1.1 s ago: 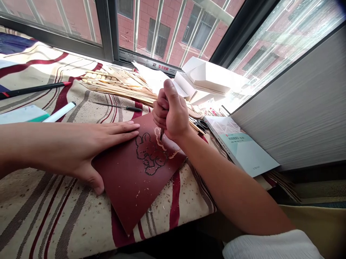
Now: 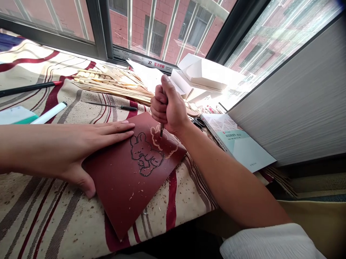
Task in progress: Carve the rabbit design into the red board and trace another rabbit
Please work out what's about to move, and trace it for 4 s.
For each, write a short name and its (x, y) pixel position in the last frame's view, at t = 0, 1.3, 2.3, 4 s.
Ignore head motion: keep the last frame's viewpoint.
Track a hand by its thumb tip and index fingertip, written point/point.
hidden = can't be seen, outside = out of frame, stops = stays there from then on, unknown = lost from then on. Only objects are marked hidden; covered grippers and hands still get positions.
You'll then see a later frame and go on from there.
wooden-handled carving knife: (163, 114) (170, 116) (157, 112) (163, 115)
right hand: (165, 63)/(166, 102) (175, 91)/(175, 106) (146, 64)/(158, 105) (162, 85)/(163, 102)

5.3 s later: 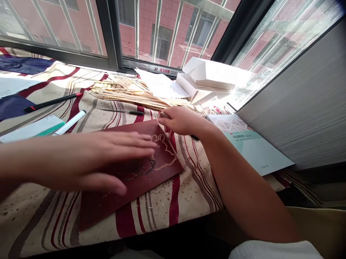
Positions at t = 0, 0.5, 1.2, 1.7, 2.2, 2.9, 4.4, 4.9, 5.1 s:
black-handled needle file: hidden (190, 133) (190, 132) (221, 105) (172, 92) (162, 120) (167, 124) (165, 127) (169, 123)
right hand: (158, 120)/(167, 125) (156, 96)/(162, 108) (182, 125)/(180, 124) (203, 106)/(203, 99) (163, 90)/(165, 107) (161, 78)/(163, 106) (174, 79)/(178, 113) (170, 84)/(177, 114) (179, 74)/(185, 108)

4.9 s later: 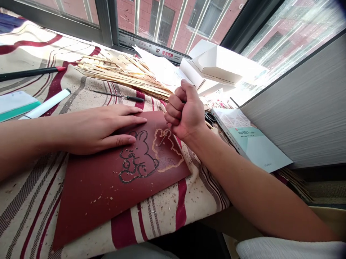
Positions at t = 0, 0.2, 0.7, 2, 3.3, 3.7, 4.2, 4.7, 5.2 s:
black-handled needle file: (174, 116) (181, 111) hidden (192, 126) hidden hidden hidden hidden hidden
black-handled needle file: hidden hidden (195, 103) (225, 63) (173, 113) stops
left hand: (133, 137)/(147, 122) (134, 138)/(148, 122) (138, 138)/(147, 121) (137, 140)/(148, 125) (140, 147)/(154, 131) (141, 142)/(155, 129) stops
right hand: (183, 62)/(186, 102) (197, 46)/(198, 94) (189, 106)/(187, 102) outside/(219, 38) (179, 85)/(181, 99) (180, 88)/(181, 100) (175, 86)/(180, 100) (177, 88)/(179, 102) (178, 89)/(179, 102)

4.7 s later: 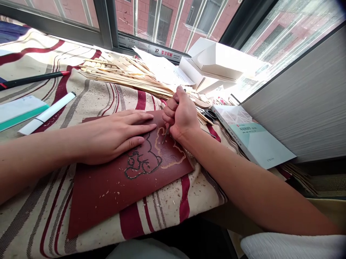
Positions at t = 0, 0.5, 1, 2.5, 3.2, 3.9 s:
right hand: (177, 87)/(179, 100) (178, 88)/(179, 101) (178, 88)/(180, 101) (176, 86)/(179, 101) (177, 79)/(179, 101) (178, 82)/(179, 101)

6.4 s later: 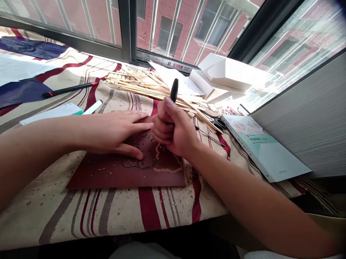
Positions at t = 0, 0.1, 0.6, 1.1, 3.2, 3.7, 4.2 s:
red board with rabbit designs: (132, 156) (132, 156) (132, 156) (132, 156) (147, 162) (147, 164) (142, 169)
wooden-handled carving knife: hidden hidden hidden hidden (190, 103) (188, 117) (184, 117)
left hand: (145, 158)/(154, 131) (146, 157)/(153, 130) (145, 157)/(156, 126) (140, 156)/(153, 124) (109, 152)/(141, 128) (145, 136)/(153, 127) (153, 143)/(159, 129)
right hand: (163, 84)/(169, 122) (171, 78)/(172, 116) (168, 82)/(170, 118) (175, 76)/(173, 114) (198, 39)/(195, 96) (207, 56)/(203, 118) (177, 85)/(191, 119)

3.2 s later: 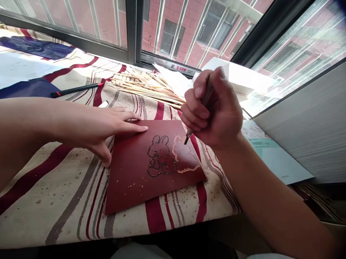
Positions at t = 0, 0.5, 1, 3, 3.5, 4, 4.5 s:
red board with rabbit designs: (151, 163) (152, 165) (147, 170) stops
wooden-handled carving knife: (201, 108) (198, 120) (194, 120) (176, 123) (177, 122) (176, 123) (180, 121)
left hand: (114, 152)/(146, 129) (150, 137)/(158, 128) (158, 145)/(163, 131) unknown
right hand: (212, 47)/(205, 100) (221, 63)/(211, 122) (188, 90)/(200, 122) (157, 92)/(173, 114) (157, 91)/(173, 113) (159, 94)/(176, 114) (164, 92)/(180, 114)

